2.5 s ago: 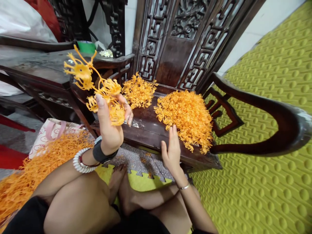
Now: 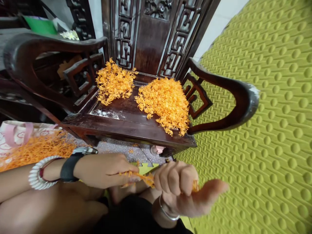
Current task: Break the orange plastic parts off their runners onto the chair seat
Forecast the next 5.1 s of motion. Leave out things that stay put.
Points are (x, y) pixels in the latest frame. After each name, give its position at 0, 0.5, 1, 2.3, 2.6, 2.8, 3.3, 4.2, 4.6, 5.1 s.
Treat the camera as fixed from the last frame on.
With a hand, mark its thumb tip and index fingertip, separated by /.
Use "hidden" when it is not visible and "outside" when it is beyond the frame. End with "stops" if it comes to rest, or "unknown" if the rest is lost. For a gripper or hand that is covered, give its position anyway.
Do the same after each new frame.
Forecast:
orange plastic sprig bunch: (149, 180) (122, 151) (137, 161) (139, 178) (139, 183) (139, 187) (149, 194) (210, 187) (175, 171) (178, 168)
left hand: (139, 180)/(127, 188) (107, 151)/(99, 164) (145, 152)/(130, 162) (133, 181)/(122, 189) (131, 184)/(123, 193) (132, 189)/(126, 197) (144, 193)/(130, 204) (132, 157)/(116, 163) (145, 136)/(135, 145) (163, 108)/(160, 110)

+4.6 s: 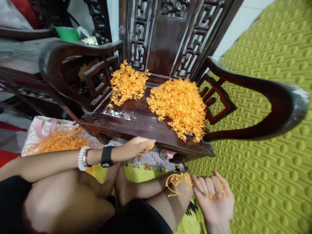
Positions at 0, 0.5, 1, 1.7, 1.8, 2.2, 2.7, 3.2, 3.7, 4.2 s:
orange plastic sprig bunch: (188, 183) (192, 179) (198, 182) (187, 170) (186, 167) (180, 164) (182, 161) (164, 160) (153, 172) (152, 174)
small orange plastic part: (111, 106) (111, 106) (111, 106) (118, 100) (140, 94) hidden hidden hidden hidden hidden
left hand: (156, 141)/(145, 149) (175, 112)/(172, 113) (151, 105)/(147, 104) (123, 98)/(118, 98) (142, 98)/(138, 98) (174, 121)/(171, 119) (164, 151)/(160, 155) (166, 154)/(162, 159) (156, 164)/(153, 168) (157, 156)/(149, 163)
right hand: (215, 173)/(222, 198) (220, 178)/(225, 200) (226, 184)/(229, 206) (218, 175)/(213, 192) (219, 171)/(211, 188) (218, 170)/(208, 193) (210, 172)/(199, 181) (159, 162)/(157, 149) (145, 173)/(144, 162) (145, 174)/(143, 173)

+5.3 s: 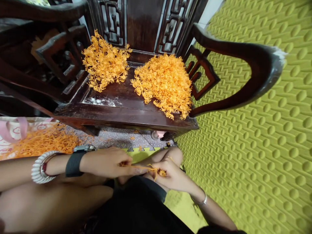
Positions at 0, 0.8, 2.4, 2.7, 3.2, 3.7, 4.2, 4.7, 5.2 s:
orange plastic sprig bunch: (154, 171) (147, 159) (179, 142) (175, 145) (179, 141) (161, 132) (158, 133) (172, 125) (149, 142)
thin orange runner piece: hidden hidden hidden (127, 92) (53, 73) hidden hidden hidden hidden
right hand: (151, 175)/(154, 181) (146, 161)/(140, 151) (176, 145)/(175, 152) (170, 142)/(168, 148) (172, 141)/(168, 144) (161, 119)/(152, 119) (173, 118)/(160, 129) (183, 122)/(171, 113) (165, 136)/(168, 152)

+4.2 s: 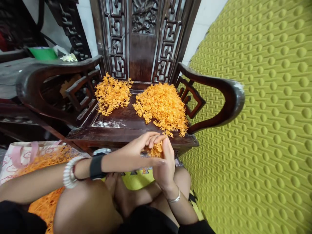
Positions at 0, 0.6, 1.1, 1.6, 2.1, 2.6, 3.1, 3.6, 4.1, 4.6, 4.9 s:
orange plastic sprig bunch: (156, 150) (168, 142) (150, 159) (105, 148) (113, 153) (102, 149) (127, 156) (135, 163) (133, 164) (128, 158) (109, 145)
left hand: (164, 159)/(163, 133) (182, 143)/(179, 145) (160, 163)/(146, 169) (116, 143)/(108, 156) (121, 138)/(114, 157) (110, 132)/(107, 154) (138, 146)/(129, 161) (143, 155)/(131, 171) (138, 156)/(130, 169) (136, 147)/(125, 163) (123, 137)/(107, 154)
right hand: (167, 137)/(157, 146) (176, 139)/(166, 132) (164, 153)/(168, 168) (195, 161)/(203, 180) (118, 158)/(117, 163) (115, 138)/(109, 139) (136, 151)/(134, 156) (144, 160)/(143, 165) (133, 165)/(134, 171) (140, 157)/(141, 173) unknown

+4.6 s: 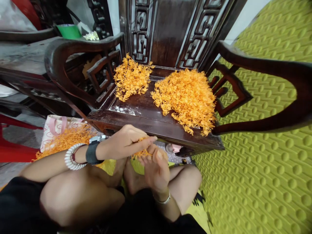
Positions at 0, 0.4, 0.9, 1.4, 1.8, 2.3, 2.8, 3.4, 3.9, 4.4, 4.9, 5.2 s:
orange plastic sprig bunch: (143, 151) (124, 133) (127, 137) (121, 142) (131, 151) (110, 129) (114, 129) (144, 140) (147, 142) (158, 141) (153, 139) (152, 146)
left hand: (153, 141)/(138, 156) (139, 128)/(122, 142) (142, 125)/(134, 142) (135, 136)/(136, 145) (140, 157)/(129, 166) (118, 119)/(115, 130) (116, 116)/(124, 121) (151, 126)/(151, 136) (149, 123)/(149, 128) (156, 134)/(161, 136) (162, 134)/(154, 143) (164, 138)/(154, 149)

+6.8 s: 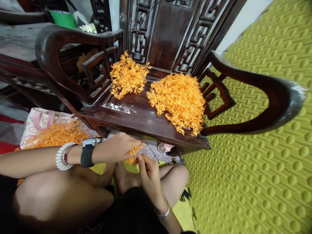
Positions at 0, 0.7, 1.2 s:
left hand: (142, 144)/(134, 151) (140, 146)/(127, 153) (143, 141)/(132, 148)
right hand: (136, 157)/(135, 167) (132, 153)/(131, 164) (137, 148)/(134, 157)

